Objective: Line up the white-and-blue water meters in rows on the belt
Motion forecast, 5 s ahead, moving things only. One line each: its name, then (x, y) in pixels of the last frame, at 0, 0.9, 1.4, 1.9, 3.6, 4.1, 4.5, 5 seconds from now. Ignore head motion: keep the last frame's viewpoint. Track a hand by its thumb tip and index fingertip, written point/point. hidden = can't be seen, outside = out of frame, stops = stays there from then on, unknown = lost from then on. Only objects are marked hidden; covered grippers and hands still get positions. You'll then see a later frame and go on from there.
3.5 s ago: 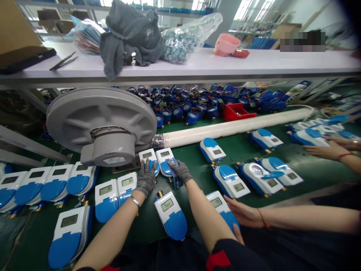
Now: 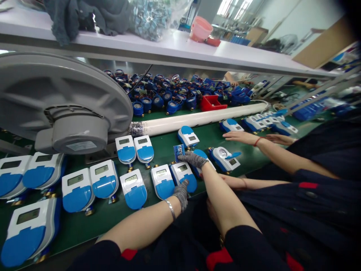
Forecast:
blue card: hidden hidden (37, 234) hidden (108, 189) (102, 209) hidden hidden
white-and-blue water meter: (28, 230) (28, 230) (28, 230) outside outside stops
white-and-blue water meter: (77, 190) (77, 190) (77, 190) (77, 190) (71, 190) (47, 215) outside outside
white-and-blue water meter: (104, 179) (104, 179) (104, 179) (104, 179) (99, 179) (91, 184) (25, 240) (25, 229)
white-and-blue water meter: hidden (128, 205) outside outside outside stops

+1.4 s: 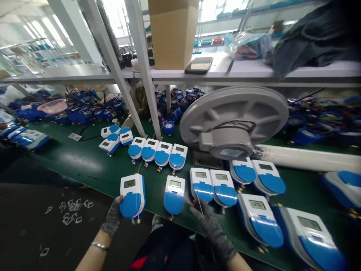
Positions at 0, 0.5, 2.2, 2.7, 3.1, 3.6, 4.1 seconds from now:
blue card: (200, 206) hidden (241, 203) (231, 219) hidden hidden hidden
white-and-blue water meter: (261, 219) (261, 219) (261, 219) (261, 219) (261, 219) (261, 219) (247, 214)
white-and-blue water meter: (174, 195) (151, 202) (137, 181) stops
white-and-blue water meter: (201, 184) (201, 184) (201, 183) (188, 193) (156, 193) (158, 185) (160, 188)
white-and-blue water meter: (224, 187) (224, 187) (223, 187) (214, 187) (175, 202) (174, 194) (174, 194)
white-and-blue water meter: (132, 195) (120, 184) (122, 175) stops
left hand: (125, 194)/(127, 193) (116, 179)/(123, 181) (203, 185)/(199, 183) (190, 192)/(182, 182) (155, 190)/(151, 181) (165, 196)/(162, 182) (259, 221)/(243, 201)
right hand: (193, 207)/(193, 201) (151, 195)/(159, 188) (233, 203)/(236, 201) (219, 186)/(223, 182) (181, 203)/(184, 196) unknown

